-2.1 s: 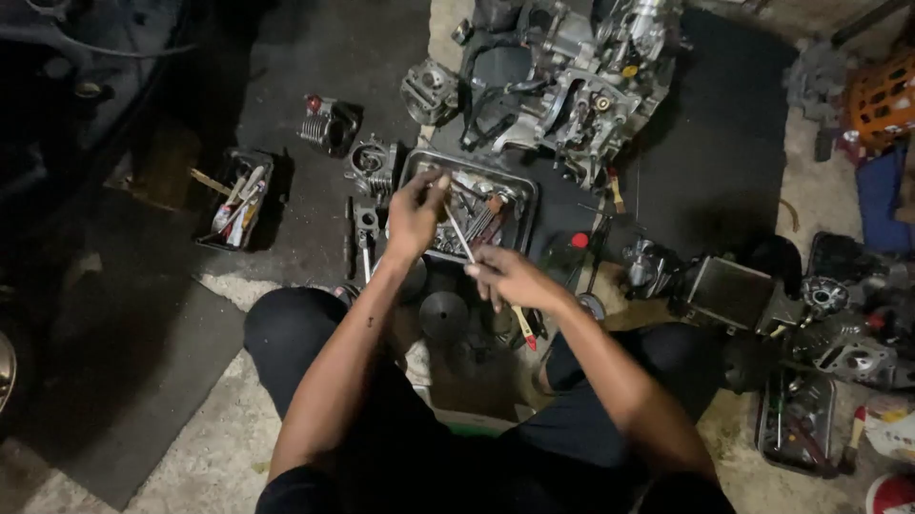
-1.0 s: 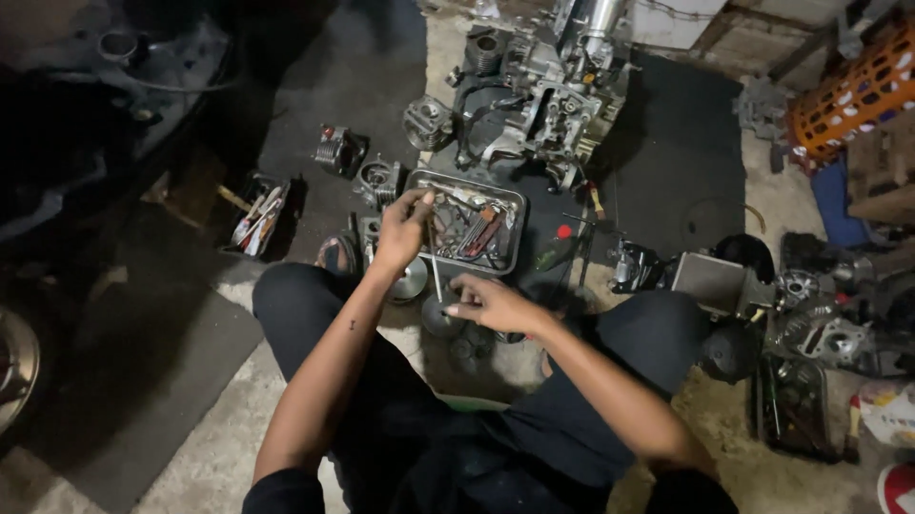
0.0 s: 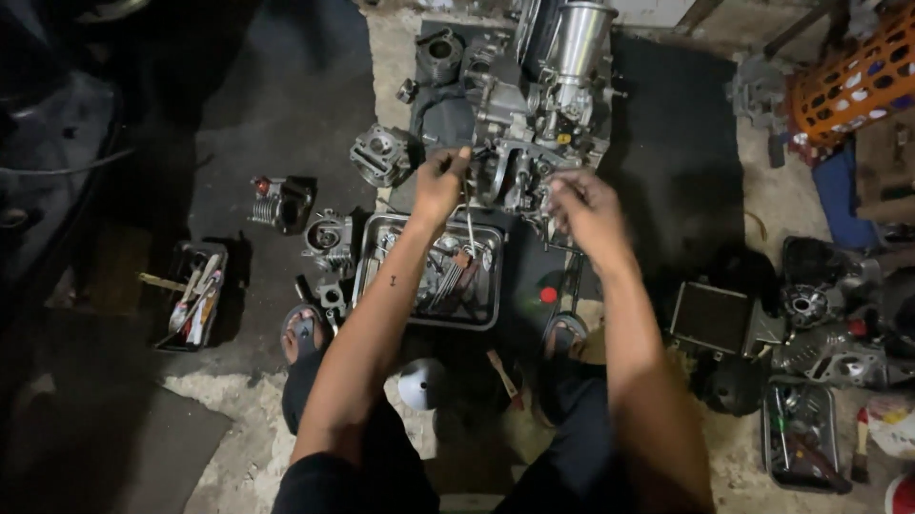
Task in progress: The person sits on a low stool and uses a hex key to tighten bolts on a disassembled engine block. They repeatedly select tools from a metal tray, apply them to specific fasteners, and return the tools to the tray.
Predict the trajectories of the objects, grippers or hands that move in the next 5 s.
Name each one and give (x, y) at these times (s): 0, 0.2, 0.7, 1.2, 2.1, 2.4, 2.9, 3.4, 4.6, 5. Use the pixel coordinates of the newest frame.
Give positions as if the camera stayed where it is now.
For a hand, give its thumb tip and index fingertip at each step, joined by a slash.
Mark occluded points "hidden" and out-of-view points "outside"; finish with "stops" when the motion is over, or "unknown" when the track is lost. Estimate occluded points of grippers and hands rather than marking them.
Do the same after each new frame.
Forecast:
silver L-shaped hex key: (469, 218) (477, 202) (478, 184) (476, 190) (471, 198) (470, 201) hidden hidden (482, 185) (477, 178)
left hand: (462, 147)/(468, 158) (477, 140)/(476, 145) (485, 131)/(486, 136) (486, 137)/(492, 141) (491, 135)/(493, 136) (491, 136)/(494, 137) (494, 134)/(497, 137) (506, 127)/(501, 137) (493, 127)/(485, 132) (496, 136)/(492, 141)
right hand: (556, 184)/(549, 179) (492, 228)/(492, 222) (454, 227)/(476, 218) (464, 228)/(468, 235) (460, 220)/(477, 212) (452, 239)/(474, 219) (461, 204)/(470, 207) (470, 194)/(476, 202) (474, 195)/(460, 212) (469, 188)/(462, 205)

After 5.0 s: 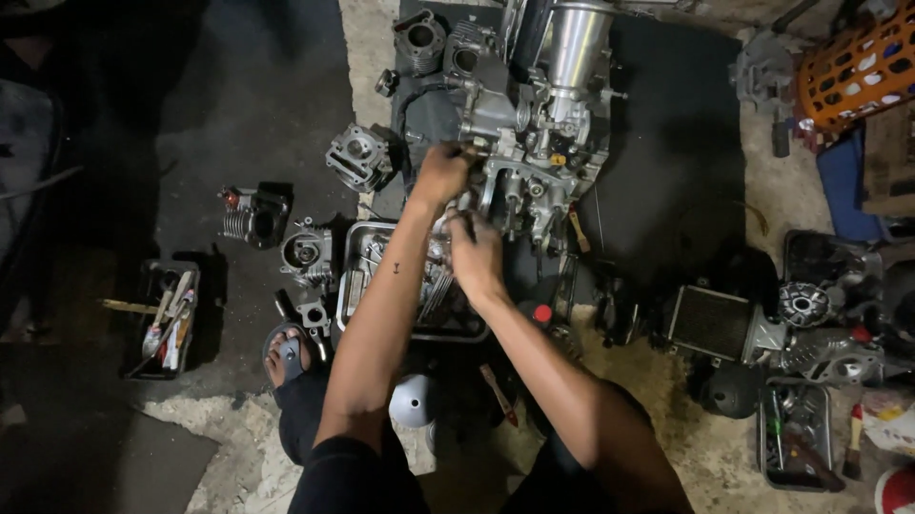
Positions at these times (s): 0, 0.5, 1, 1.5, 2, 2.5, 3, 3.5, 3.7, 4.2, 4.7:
left hand: (483, 151)/(479, 153) (481, 125)/(488, 122) (480, 125)/(484, 121) (477, 124)/(481, 118) (481, 123)/(484, 116) (482, 124)/(493, 112) (486, 129)/(491, 115) (488, 125)/(497, 116) (487, 125)/(497, 122) (492, 127)/(504, 128) (493, 121)/(496, 120)
right hand: (454, 215)/(446, 233) (456, 223)/(449, 217) (450, 225)/(459, 217) (446, 220)/(454, 215) (450, 230)/(461, 227) (441, 232)/(451, 230) (438, 223)/(443, 228) (445, 223)/(446, 230) (447, 223)/(446, 229) (455, 221)/(450, 230) (456, 228)/(447, 240)

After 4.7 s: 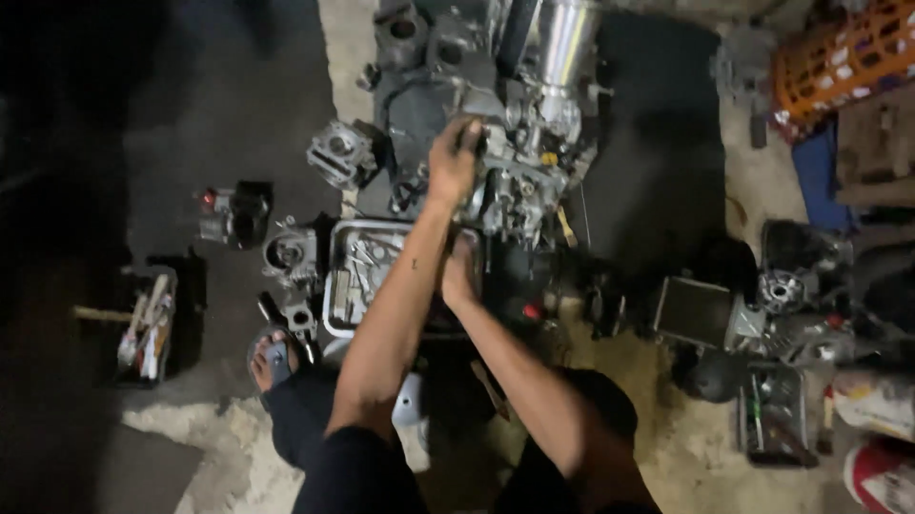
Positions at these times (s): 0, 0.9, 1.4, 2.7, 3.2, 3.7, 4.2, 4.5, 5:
silver L-shaped hex key: hidden (472, 157) (460, 164) (432, 143) (425, 144) (424, 144) (423, 146) (418, 146) (415, 146)
left hand: (476, 119)/(479, 117) (468, 121)/(481, 135) (445, 132)/(470, 129) (492, 107)/(489, 137) (492, 106)/(483, 140) (488, 107)/(485, 110) (494, 109)/(485, 131) (492, 112)/(486, 127) (492, 118)/(483, 139)
right hand: (441, 228)/(432, 240) (468, 174)/(465, 204) (450, 181)/(458, 213) (426, 206)/(440, 238) (423, 202)/(434, 233) (420, 204)/(430, 232) (417, 200)/(428, 230) (417, 206)/(428, 234) (413, 209)/(422, 237)

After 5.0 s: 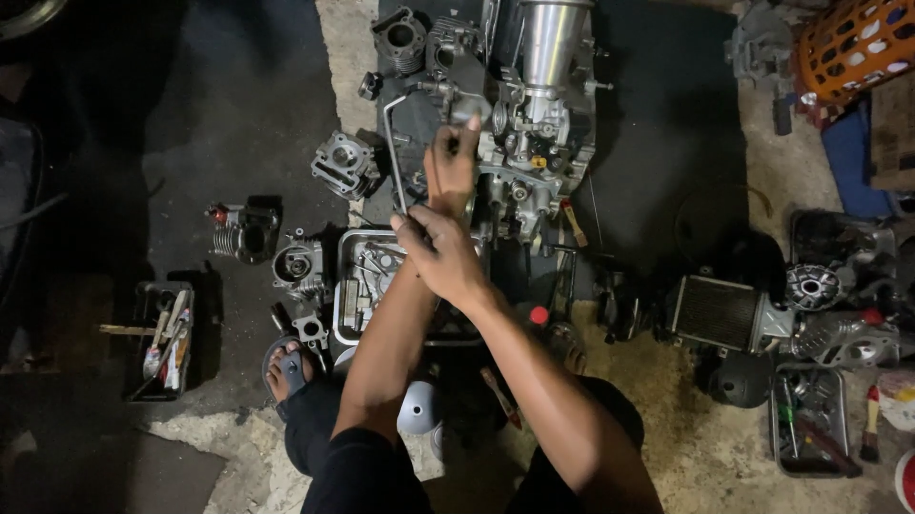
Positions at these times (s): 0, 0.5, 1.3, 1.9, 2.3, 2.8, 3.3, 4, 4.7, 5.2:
left hand: (478, 122)/(473, 143) (464, 113)/(467, 120) (475, 116)/(472, 134) (470, 114)/(472, 122) (481, 113)/(478, 141) (476, 115)/(471, 131) (479, 118)/(479, 137) (479, 118)/(477, 141) (473, 118)/(472, 142) (470, 119)/(471, 117)

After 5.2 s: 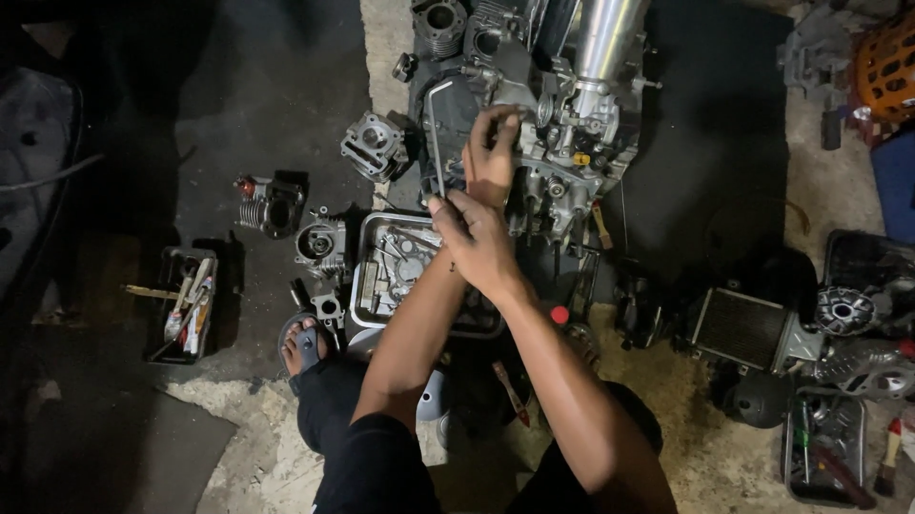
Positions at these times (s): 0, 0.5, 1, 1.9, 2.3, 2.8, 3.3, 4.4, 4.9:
left hand: (514, 109)/(514, 108) (517, 108)/(515, 132) (516, 104)/(516, 115) (519, 105)/(521, 128) (525, 103)/(516, 134) (514, 102)/(511, 124) (521, 105)/(518, 134) stops

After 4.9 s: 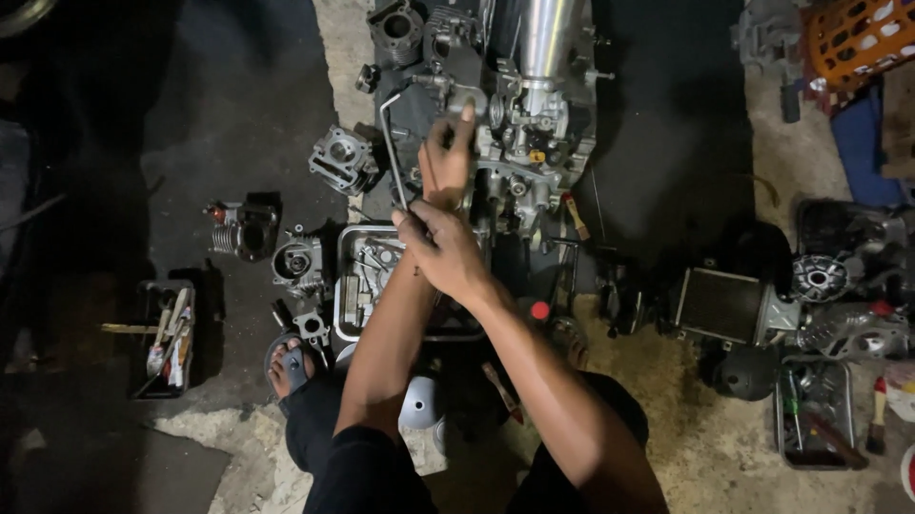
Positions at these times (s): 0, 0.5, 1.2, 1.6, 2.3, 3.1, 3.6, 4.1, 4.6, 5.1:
silver L-shaped hex key: (392, 153) (396, 152) (389, 155) (389, 156) (388, 153) (333, 340) (348, 338) (363, 336) (378, 335) (378, 335)
small metal bolt: hidden hidden hidden hidden hidden (306, 319) (298, 405) (357, 392) (411, 381) (403, 385)
left hand: (469, 104)/(467, 143) (470, 112)/(472, 114) (469, 110)/(470, 142) (461, 107)/(466, 143) (417, 134)/(419, 148) (308, 301)/(335, 310) (294, 401)/(317, 423) (355, 363)/(359, 366) (428, 382)/(415, 379) (417, 385)/(416, 384)
right hand: (398, 216)/(410, 241) (393, 212)/(406, 236) (393, 214)/(407, 241) (394, 216)/(408, 243) (398, 214)/(400, 231) (345, 358)/(350, 351) (314, 405)/(300, 380) (420, 334)/(421, 328) (483, 380)/(478, 370) (537, 379)/(512, 390)

